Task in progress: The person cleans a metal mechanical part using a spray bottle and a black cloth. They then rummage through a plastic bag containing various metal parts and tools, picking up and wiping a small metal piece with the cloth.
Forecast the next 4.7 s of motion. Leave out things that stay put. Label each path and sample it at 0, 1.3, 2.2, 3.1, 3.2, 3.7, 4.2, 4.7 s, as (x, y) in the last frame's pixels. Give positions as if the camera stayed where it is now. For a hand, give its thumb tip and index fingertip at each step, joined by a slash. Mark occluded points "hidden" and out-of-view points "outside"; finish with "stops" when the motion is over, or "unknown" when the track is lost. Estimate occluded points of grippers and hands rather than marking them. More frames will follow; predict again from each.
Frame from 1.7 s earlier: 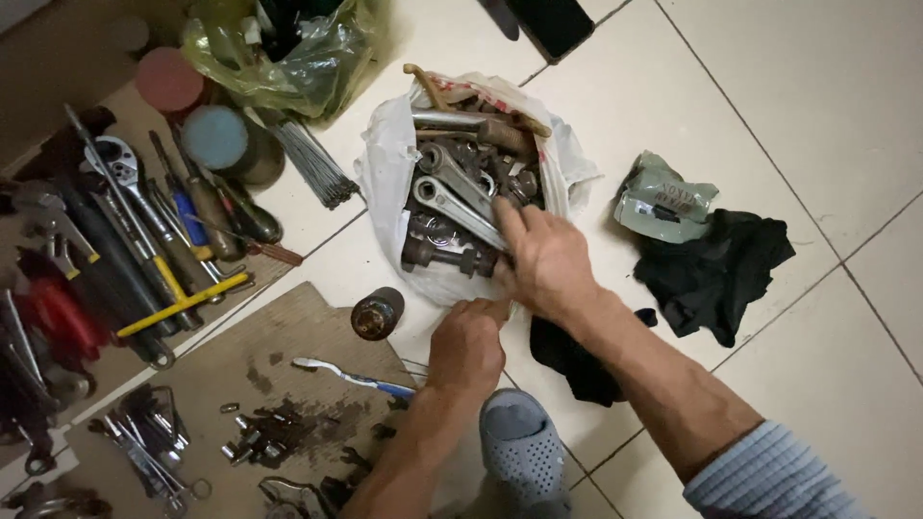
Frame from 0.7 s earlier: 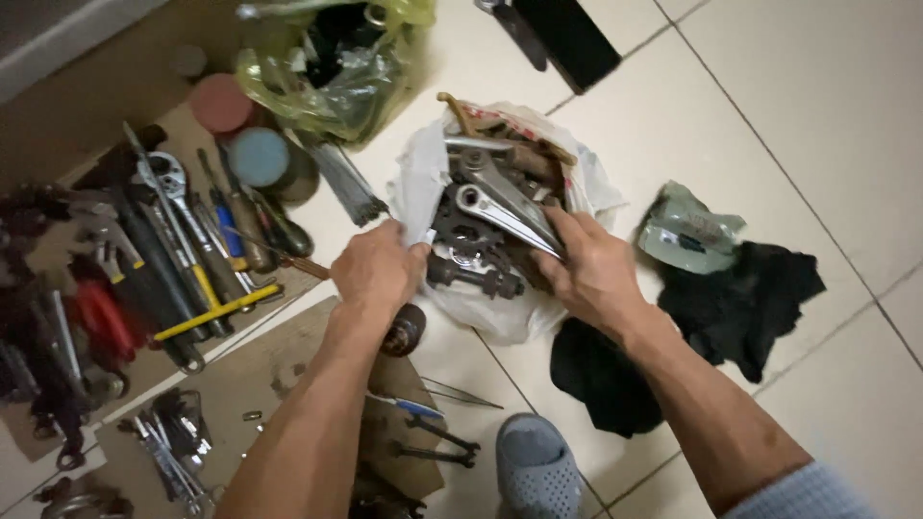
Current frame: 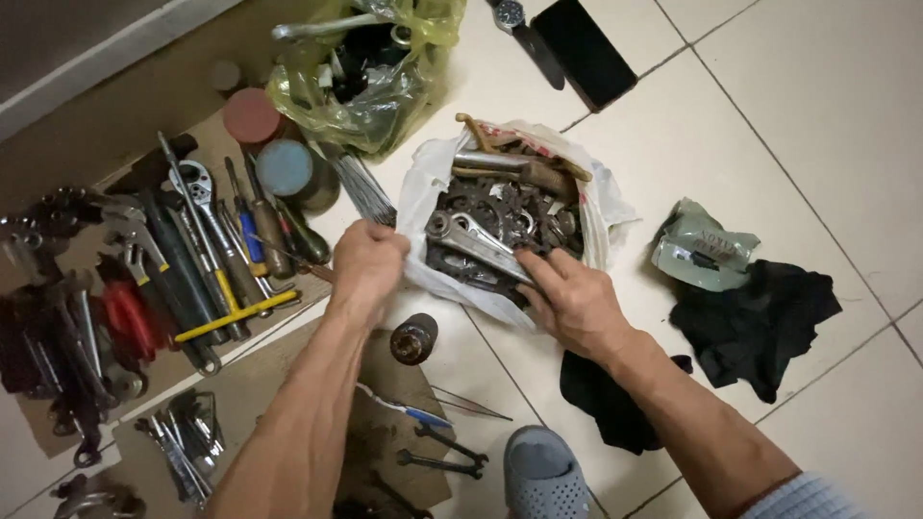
white plastic bag of metal parts: (505, 219) (516, 228) (513, 223) (512, 219) (515, 220) (519, 222) (514, 226) (532, 217)
pair of silver bicycle crank arms: (487, 249) (542, 304) (519, 285) (504, 280) (505, 283) (530, 303) stops
rusty bicycle chain: hidden hidden hidden hidden hidden (544, 235) (580, 205) (596, 202)
left hand: (404, 249)/(395, 237) (414, 254)/(425, 205) (417, 252)/(424, 222) (414, 241)/(407, 229) (428, 254)/(423, 232) (420, 251)/(424, 200) (416, 252)/(425, 191) (553, 256)/(531, 195)
right hand: (525, 286)/(518, 258) (570, 346)/(549, 328) (543, 318)/(525, 298) (498, 312)/(501, 292) (518, 276)/(521, 261) (536, 247)/(552, 242) (603, 198)/(616, 190) (679, 191)/(704, 184)

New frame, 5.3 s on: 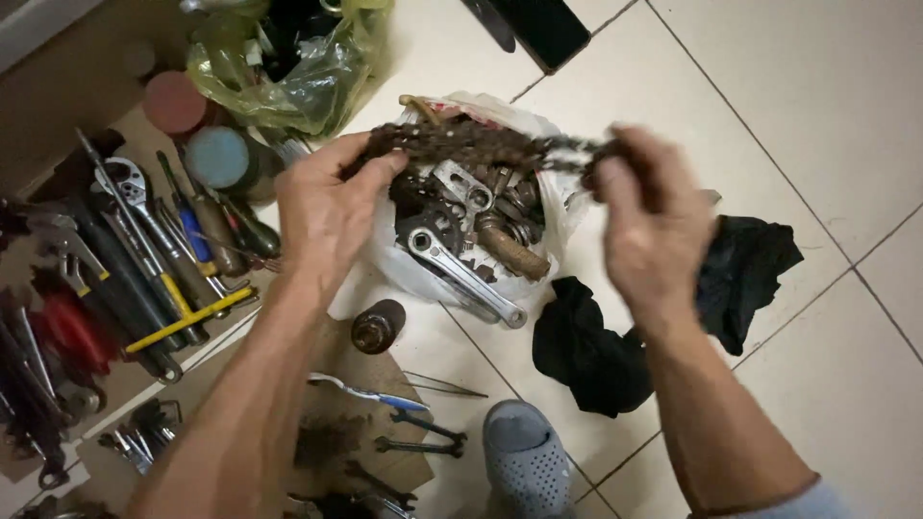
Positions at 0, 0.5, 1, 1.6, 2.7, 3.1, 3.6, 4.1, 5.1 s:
white plastic bag of metal parts: (473, 202) (473, 202) (473, 202) (473, 202) (470, 200) (470, 199) (467, 203) (453, 203) (439, 223)
rusty bicycle chain: (483, 147) (484, 209) (538, 192) (495, 188) (437, 150) (431, 162) (445, 178) (474, 187) (474, 187)
left hand: (396, 158)/(375, 137) (466, 216)/(467, 197) (492, 214)/(499, 154) (411, 236)/(397, 204) (377, 232)/(374, 192) (381, 230)/(372, 183) (371, 234)/(362, 184) (364, 235)/(342, 193) outside/(233, 512)
right hand: (607, 165)/(611, 134) (449, 237)/(502, 186) (495, 202)/(527, 180) (518, 197)/(518, 190) (442, 189)/(450, 139) (432, 203)/(439, 134) (456, 208)/(454, 126) (474, 230)/(499, 191) (396, 421)/(411, 407)

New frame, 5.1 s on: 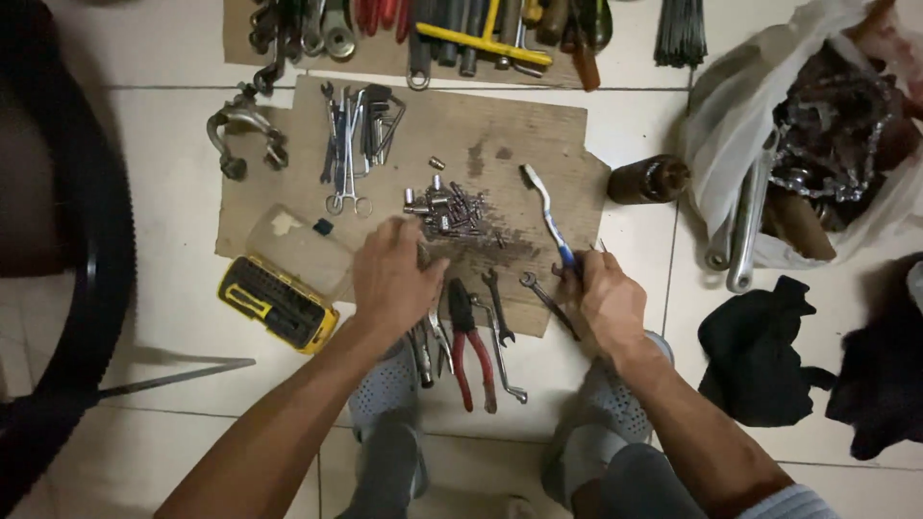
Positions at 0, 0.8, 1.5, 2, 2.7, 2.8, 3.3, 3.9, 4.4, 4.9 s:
small metal socket: hidden hidden hidden (436, 228) (488, 266) (490, 266) (494, 267) (477, 265) (484, 277) (496, 287)
left hand: (446, 262)/(421, 226) (414, 277)/(391, 263) (424, 261)/(412, 251) (454, 231)/(434, 220) (480, 259)/(493, 250) (483, 259)/(495, 250) (486, 260)/(499, 254) (475, 261)/(483, 252) (484, 271)/(489, 267) (453, 276)/(440, 261)
right hand: (562, 273)/(585, 272) (541, 324)/(551, 318) (554, 321)/(558, 313) (539, 331)/(550, 325) (590, 286)/(602, 286) (601, 290)/(609, 288) (605, 282)/(617, 272) (524, 342)/(533, 339) (485, 293)/(492, 276) (501, 296)/(504, 287)

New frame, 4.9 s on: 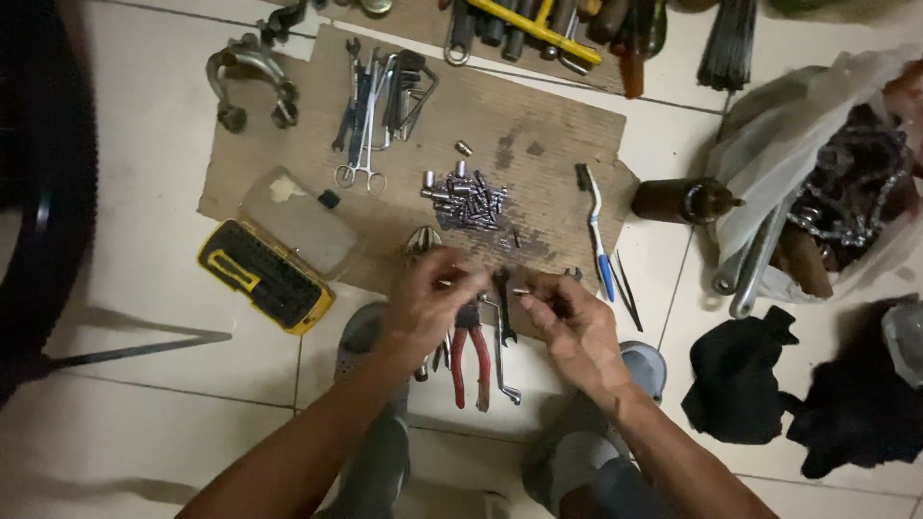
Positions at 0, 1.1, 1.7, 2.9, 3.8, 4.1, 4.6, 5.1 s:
black wiping cloth: (738, 379) (738, 379) (738, 379) (738, 379) (738, 379) (738, 379) (741, 381) (631, 385)
yellow screwdriver bit case with clear lid: (268, 268) (257, 263) (244, 267) (488, 287) (481, 285) stops
small metal socket: (521, 291) (521, 315) (532, 312) hidden (559, 304) (573, 333) (597, 338) hidden
left hand: (482, 275)/(462, 256) (302, 257)/(186, 270) (290, 265)/(161, 256) (480, 325)/(500, 229) (517, 320)/(519, 280) (582, 333)/(576, 331) (597, 340)/(591, 330) (584, 383)/(578, 369)
right hand: (526, 301)/(529, 291) (526, 327)/(530, 322) (530, 318)/(535, 318) (571, 325)/(585, 318) (558, 318)/(564, 296) (564, 344)/(572, 325) (743, 402)/(764, 402) (667, 412)/(679, 379)

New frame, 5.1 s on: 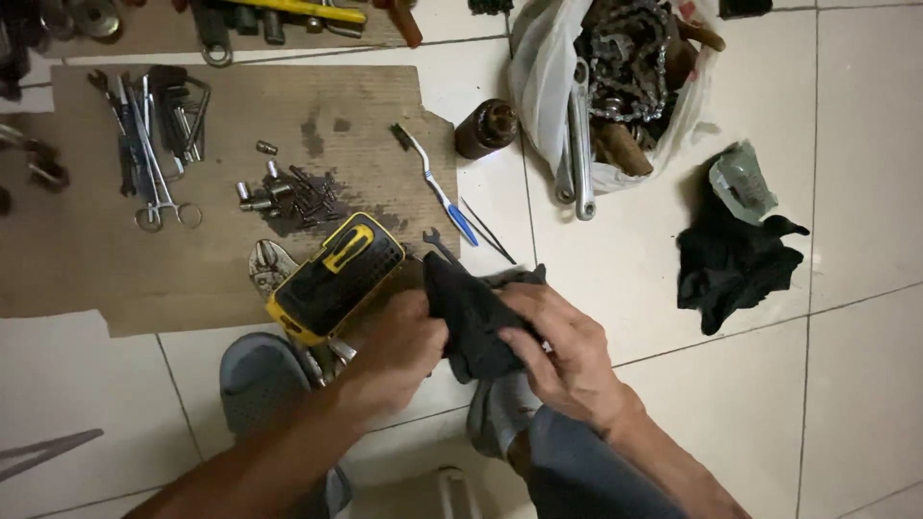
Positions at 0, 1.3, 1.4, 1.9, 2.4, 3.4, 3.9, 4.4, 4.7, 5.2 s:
black wiping cloth: (479, 317) (497, 315) (488, 320) (495, 314) (494, 326) (459, 319) (472, 311) (470, 325) (460, 317) (451, 300)
left hand: (450, 332)/(448, 321) (464, 327)/(492, 288) (458, 320)/(480, 300) (463, 330)/(474, 284) (452, 335)/(460, 279) (413, 307)/(430, 296) (431, 317)/(447, 311) (403, 336)/(413, 282) (413, 336)/(409, 270) (416, 322)/(408, 287)
right hand: (496, 329)/(494, 295) (518, 315)/(513, 309) (512, 311)/(504, 305) (501, 298)/(484, 282) (501, 298)/(486, 299) (450, 318)/(448, 302) (462, 315)/(455, 284) (466, 300)/(450, 284) (467, 291)/(451, 281) (456, 306)/(444, 283)

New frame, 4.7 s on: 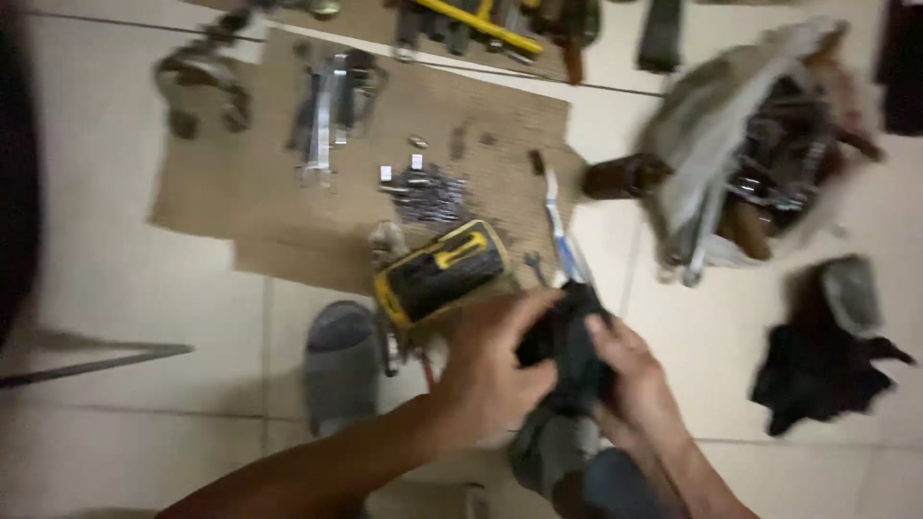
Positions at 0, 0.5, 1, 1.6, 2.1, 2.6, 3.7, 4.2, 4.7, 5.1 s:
black wiping cloth: (571, 346) (578, 328) (581, 324) (584, 330) (609, 334) (609, 339) (584, 341) (560, 367) (562, 379) (572, 346)
small metal socket: hidden hidden hidden (567, 322) (573, 334) (578, 347) (526, 316) (551, 340) (537, 334) (526, 330)
left hand: (549, 354)/(562, 293) (560, 342)/(568, 309) (571, 326)/(578, 297) (567, 335)/(574, 298) (565, 323)/(587, 287) (578, 360)/(573, 341) (526, 329)/(528, 304) (555, 345)/(563, 318) (571, 346)/(576, 314) (531, 340)/(525, 320)
right hand: (591, 325)/(570, 310) (588, 336)/(576, 311) (588, 337)/(576, 297) (592, 344)/(583, 309) (611, 339)/(610, 315) (609, 361)/(615, 345) (600, 329)/(596, 323) (569, 338)/(556, 330) (583, 347)/(571, 346) (588, 326)/(589, 322)

